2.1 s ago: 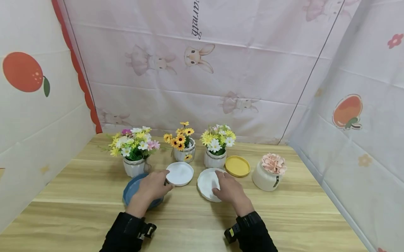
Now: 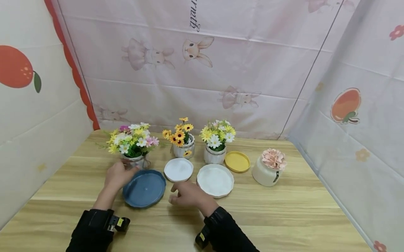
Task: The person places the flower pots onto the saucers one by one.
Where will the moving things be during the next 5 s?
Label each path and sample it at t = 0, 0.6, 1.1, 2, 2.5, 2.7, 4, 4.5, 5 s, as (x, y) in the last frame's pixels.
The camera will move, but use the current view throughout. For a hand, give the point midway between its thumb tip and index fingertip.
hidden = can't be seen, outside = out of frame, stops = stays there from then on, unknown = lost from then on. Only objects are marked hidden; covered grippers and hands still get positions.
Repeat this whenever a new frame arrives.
blue saucer: (145, 189) (145, 189) (145, 189) (144, 189) (145, 187) (146, 186) (132, 192) stops
left hand: (131, 165) (126, 157) (131, 154) stops
right hand: (168, 196) (160, 197) (162, 191) (159, 193) (163, 190) (162, 189) (150, 191) stops

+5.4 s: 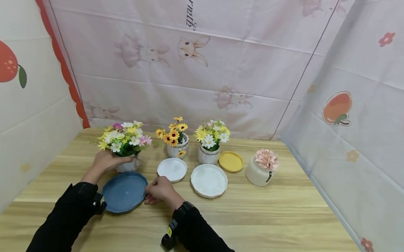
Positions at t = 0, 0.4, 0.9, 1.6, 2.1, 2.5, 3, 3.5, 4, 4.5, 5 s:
pot of pink, white and yellow flowers: (124, 146) (118, 144) (117, 145) (117, 156) (117, 165) (118, 173) (117, 173) (115, 170) stops
left hand: (121, 150) (113, 149) (113, 149) (115, 156) (117, 163) (117, 172) (117, 172) (114, 170) (114, 170) (111, 171) (106, 184)

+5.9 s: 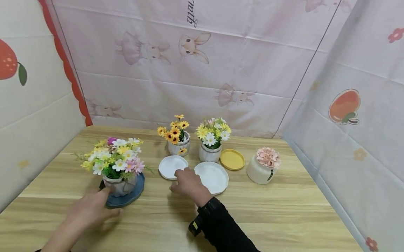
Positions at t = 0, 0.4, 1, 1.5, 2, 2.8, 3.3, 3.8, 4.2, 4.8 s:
left hand: (117, 199) (131, 197) (152, 197) (165, 186) (167, 176) (157, 168) (157, 169) (157, 173) (158, 171) (154, 175)
right hand: (171, 183) (179, 179) (185, 175) (182, 168) (185, 159) (185, 145) (181, 138) stops

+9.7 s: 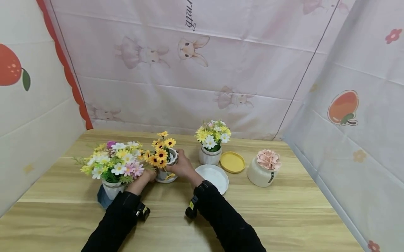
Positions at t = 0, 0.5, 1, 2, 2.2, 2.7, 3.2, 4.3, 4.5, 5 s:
right hand: (166, 159) (167, 159) (174, 169) (181, 177) (184, 177) (196, 174) (210, 165) (212, 148) stops

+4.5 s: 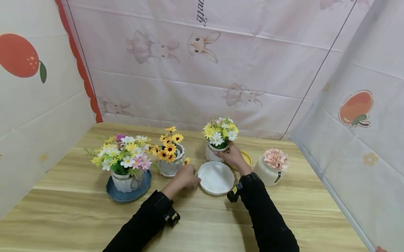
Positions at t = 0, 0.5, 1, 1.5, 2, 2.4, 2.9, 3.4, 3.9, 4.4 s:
large white scalloped saucer: (216, 178) (216, 178) (214, 178) (208, 179) (205, 180) stops
left hand: (195, 179) (198, 180) (195, 179) (189, 179) (184, 183) (187, 181) stops

